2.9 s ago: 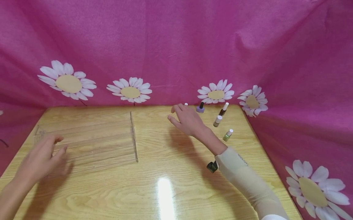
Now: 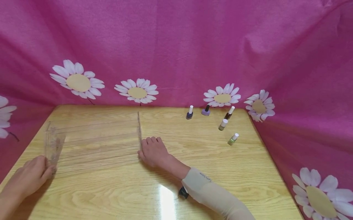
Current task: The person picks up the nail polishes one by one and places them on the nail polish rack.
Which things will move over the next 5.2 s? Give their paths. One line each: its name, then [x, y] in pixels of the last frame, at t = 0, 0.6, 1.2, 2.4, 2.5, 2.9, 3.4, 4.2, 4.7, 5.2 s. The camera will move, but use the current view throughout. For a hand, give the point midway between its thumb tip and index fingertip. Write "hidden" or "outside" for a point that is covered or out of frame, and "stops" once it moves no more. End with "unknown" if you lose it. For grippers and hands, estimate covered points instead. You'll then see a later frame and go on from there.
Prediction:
clear acrylic nail polish rack: [94, 142] [96, 141] [106, 136] [131, 123] [133, 123] [139, 121] [144, 119] [147, 118] stops
left hand: [58, 165] [59, 165] [68, 157] [96, 136] [98, 135] [105, 134] [111, 130] [115, 129] stops
right hand: [147, 148] [150, 149] [157, 144] [176, 134] [177, 134] [181, 132] [184, 131] [186, 130] stops

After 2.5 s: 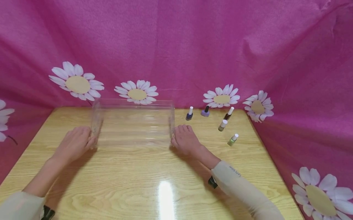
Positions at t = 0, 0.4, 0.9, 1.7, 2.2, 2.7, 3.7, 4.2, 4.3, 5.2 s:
clear acrylic nail polish rack: [133, 124] [139, 122] [144, 121] [146, 119] stops
left hand: [98, 137] [105, 135] [111, 132] [115, 130] stops
right hand: [177, 135] [181, 133] [185, 132] [186, 131] [186, 130] [186, 130] [195, 117] [193, 116] [192, 116] [190, 114]

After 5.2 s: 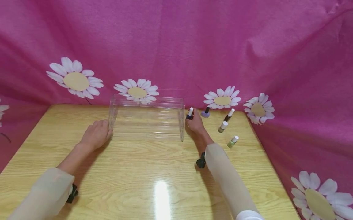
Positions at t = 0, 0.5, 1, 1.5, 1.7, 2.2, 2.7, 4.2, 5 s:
navy nail polish with white cap: [190, 114] [193, 115] [197, 106] [180, 97] [174, 95] [161, 92] [147, 91] [132, 94] [131, 92]
right hand: [190, 115] [191, 115] [195, 106] [181, 97] [175, 95] [162, 92] [148, 91] [133, 94] [133, 92]

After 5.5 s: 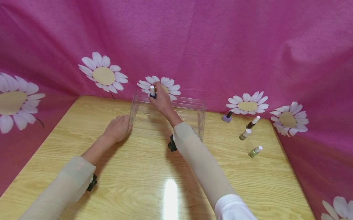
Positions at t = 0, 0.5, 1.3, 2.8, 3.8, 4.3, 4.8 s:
right hand: [154, 92] [155, 93] [161, 97] [227, 103] [252, 127] [254, 134] [255, 140]

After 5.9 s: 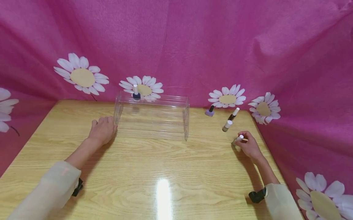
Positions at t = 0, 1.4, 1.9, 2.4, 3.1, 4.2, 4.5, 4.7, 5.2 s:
green nail polish with white cap: [237, 141] [231, 126] [210, 108] [184, 98] [161, 90] [156, 95] stops
right hand: [236, 137] [230, 123] [210, 107] [185, 98] [162, 91] [156, 95] [156, 95] [156, 96] [171, 94]

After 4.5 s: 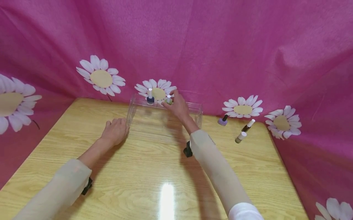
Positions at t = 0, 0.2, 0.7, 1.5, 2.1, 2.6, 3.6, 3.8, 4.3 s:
taupe nail polish with white cap: [240, 137] [240, 137] [240, 137] [240, 137] [240, 137] [240, 137] [240, 137] [239, 136] [233, 120]
right hand: [169, 100] [170, 100] [184, 99] [232, 95] [248, 113] [244, 128] [239, 133] [239, 132] [232, 118]

